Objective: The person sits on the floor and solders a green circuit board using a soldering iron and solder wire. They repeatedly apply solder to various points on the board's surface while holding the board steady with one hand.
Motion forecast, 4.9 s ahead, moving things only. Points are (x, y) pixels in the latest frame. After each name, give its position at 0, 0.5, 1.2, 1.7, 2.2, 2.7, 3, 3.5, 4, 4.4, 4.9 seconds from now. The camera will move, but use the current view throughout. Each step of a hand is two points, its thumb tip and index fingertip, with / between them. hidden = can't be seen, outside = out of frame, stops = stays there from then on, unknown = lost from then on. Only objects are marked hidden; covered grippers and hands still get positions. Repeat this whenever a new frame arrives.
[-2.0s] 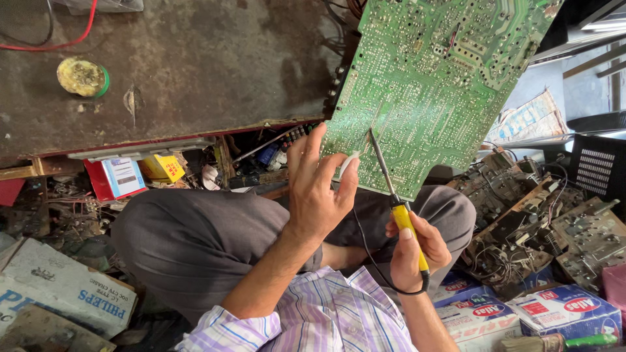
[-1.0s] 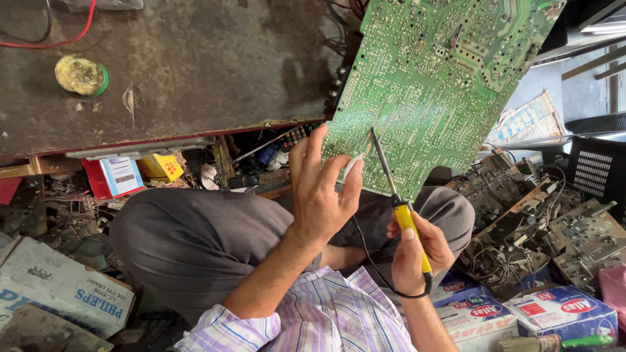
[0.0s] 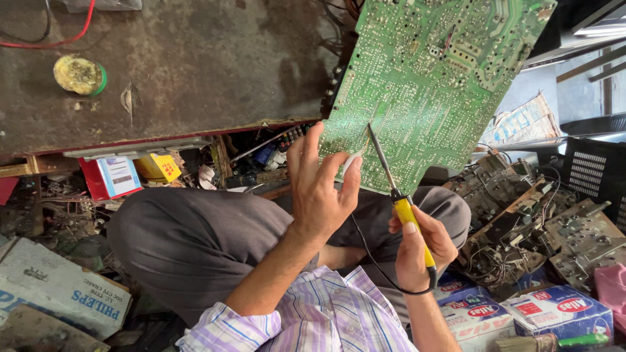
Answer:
yellow-handled soldering iron: (402, 204) (413, 231) (354, 259) (446, 238) (434, 226) (413, 205) (416, 198) (511, 220) (559, 165) (533, 159) (530, 185)
small white spool of solder wick: (350, 162) (288, 155) outside (47, 107) (40, 113) (56, 93) (50, 75) (238, 134) (370, 155) (379, 164) (376, 164)
large green circuit board: (433, 81) (433, 81) (433, 81) (433, 81) (433, 81) (433, 81) (433, 81) (433, 81) (470, 87) (460, 86) (475, 80)
left hand: (358, 162)/(347, 154) (300, 149)/(298, 143) (1, 344)/outside (59, 109)/(54, 111) (48, 103)/(39, 109) (64, 96)/(68, 108) (54, 72)/(65, 82) (252, 133)/(257, 122) (383, 153)/(374, 148) (395, 162)/(381, 162) (387, 163)/(374, 160)
right hand: (411, 224)/(414, 208) (425, 252)/(430, 235) (367, 283)/(374, 259) (459, 261)/(452, 239) (448, 215)/(423, 222) (428, 202)/(406, 209) (434, 220)/(436, 202) (553, 286)/(529, 237) (533, 201)/(540, 173) (512, 185)/(520, 166) (510, 224)/(518, 198)

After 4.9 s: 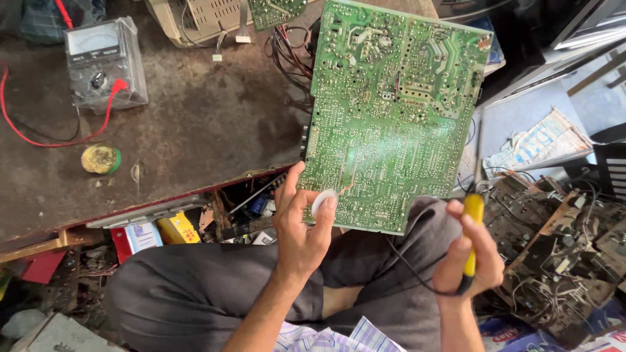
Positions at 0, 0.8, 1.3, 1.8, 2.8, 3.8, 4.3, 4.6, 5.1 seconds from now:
yellow-handled soldering iron: (473, 201) (458, 265) (445, 263) (417, 256) (396, 226) stops
small white spool of solder wick: (324, 203) (304, 200) (332, 205) (329, 189) (330, 188) (333, 191) stops
large green circuit board: (393, 117) (401, 132) (397, 122) (393, 121) (393, 114) stops
left hand: (331, 201)/(324, 200) (312, 198)/(307, 196) (337, 198)/(326, 197) (334, 185)/(323, 185) (334, 184)/(322, 186) (339, 186)/(324, 187) (341, 187)/(328, 185) stops
right hand: (461, 243)/(469, 216) (452, 281)/(475, 271) (440, 279)/(462, 265) (425, 273)/(433, 257) (402, 243)/(409, 231) (409, 240)/(411, 225) (412, 240)/(414, 226) (412, 241)/(415, 226) (408, 241)/(410, 227)

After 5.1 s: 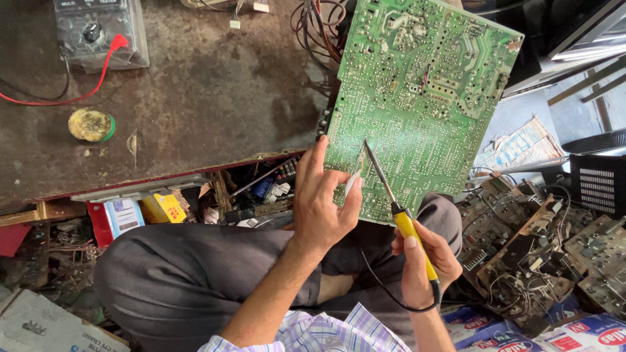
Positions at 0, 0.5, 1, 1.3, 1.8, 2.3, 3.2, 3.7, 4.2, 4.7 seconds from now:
yellow-handled soldering iron: (402, 218) (403, 222) (405, 221) (404, 223) (406, 226) (405, 229) (401, 231) (402, 232) (407, 265) (444, 250)
small white spool of solder wick: (352, 183) (354, 187) (353, 188) (354, 190) (354, 190) (352, 193) (353, 194) (355, 195) (232, 215) (62, 242)
left hand: (359, 181)/(345, 179) (359, 186)/(344, 184) (357, 186)/(344, 187) (358, 188)/(344, 189) (359, 190)/(343, 191) (357, 192)/(342, 194) (356, 195)/(342, 194) (351, 200)/(337, 199) (101, 250)/(92, 227) (79, 249)/(67, 244)
right hand: (413, 238)/(415, 223) (415, 240)/(418, 225) (418, 240)/(421, 227) (418, 242)/(418, 228) (419, 244)/(421, 230) (420, 248)/(422, 235) (414, 250)/(415, 236) (416, 252)/(419, 238) (424, 288)/(426, 270) (459, 276)/(463, 261)

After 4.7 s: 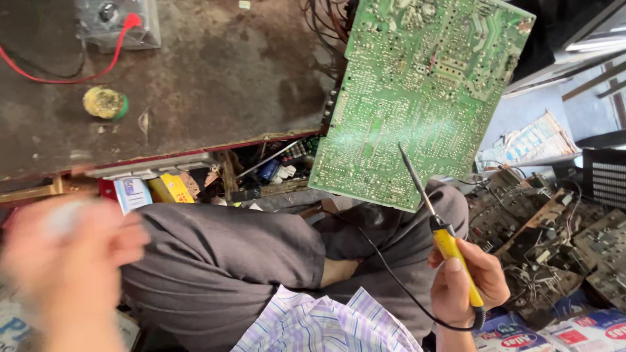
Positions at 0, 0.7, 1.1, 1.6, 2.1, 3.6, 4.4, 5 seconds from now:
yellow-handled soldering iron: (443, 235) (417, 226) (410, 221) (406, 218) stops
small white spool of solder wick: (65, 217) (335, 181) (336, 176) (337, 178) (338, 178) (340, 181) (347, 183) (346, 183)
left hand: (81, 225)/(69, 219) (349, 175)/(342, 170) (350, 171)/(344, 166) (351, 171)/(344, 166) (351, 171)/(344, 166) (353, 175)/(344, 168) (354, 180)/(347, 173) (354, 181)/(347, 173)
right hand: (458, 260)/(462, 246) (429, 245)/(435, 232) (420, 239)/(425, 226) (417, 235)/(422, 223) (419, 235)/(424, 222) (422, 234)/(426, 220) (423, 232)/(418, 218) (425, 233)/(420, 218)

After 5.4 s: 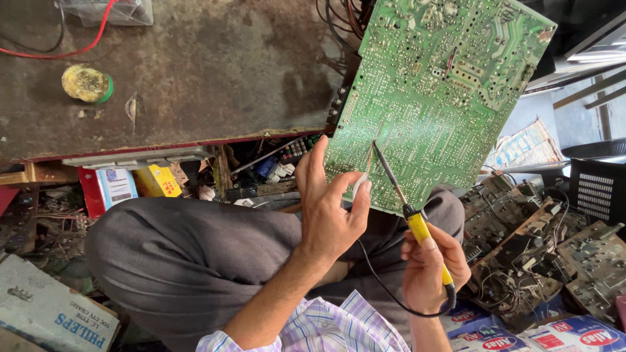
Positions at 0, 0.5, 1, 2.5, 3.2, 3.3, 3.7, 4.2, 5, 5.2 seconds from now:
yellow-handled soldering iron: (415, 220) (417, 217) (430, 245) (417, 227) (421, 226) (421, 227) (418, 225) (409, 225) stops
left hand: (368, 185)/(360, 176) (368, 184)/(360, 174) (365, 188)/(352, 187) (363, 183)/(350, 183) (363, 184)/(351, 183) (364, 184)/(352, 183) stops
right hand: (432, 240)/(429, 226) (435, 238)/(429, 222) (444, 265)/(450, 252) (427, 245)/(435, 234) (439, 246)/(439, 234) (439, 247)/(439, 236) (436, 247)/(437, 233) (425, 246)/(424, 233) (424, 244)/(424, 230) (419, 245)/(418, 231)

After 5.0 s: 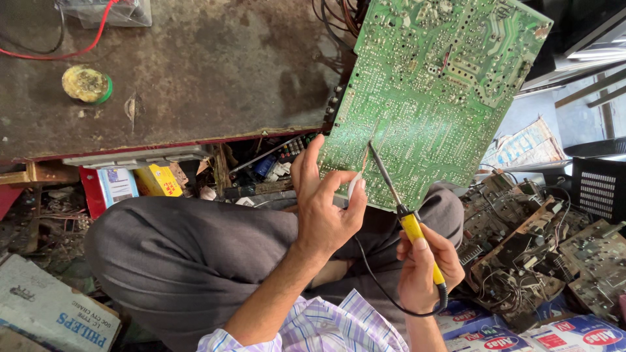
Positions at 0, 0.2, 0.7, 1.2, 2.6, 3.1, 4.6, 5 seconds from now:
yellow-handled soldering iron: (408, 221) (404, 221) (405, 222) (409, 222) (455, 246) (450, 246) (415, 214) (413, 213)
small white spool of solder wick: (354, 186) (355, 186) (356, 186) (356, 188) (55, 210) (348, 190) (348, 172) (349, 172)
left hand: (362, 183)/(354, 177) (364, 183)/(354, 177) (363, 184)/(353, 178) (363, 185)/(353, 179) (91, 195)/(80, 193) (365, 180)/(355, 175) (363, 163)/(352, 161) (363, 164)/(353, 161)
right hand: (423, 241)/(423, 227) (419, 242)/(417, 228) (419, 243)/(419, 230) (425, 242)/(424, 229) (471, 274)/(475, 260) (464, 272)/(470, 259) (427, 233)/(433, 221) (422, 230)/(430, 219)

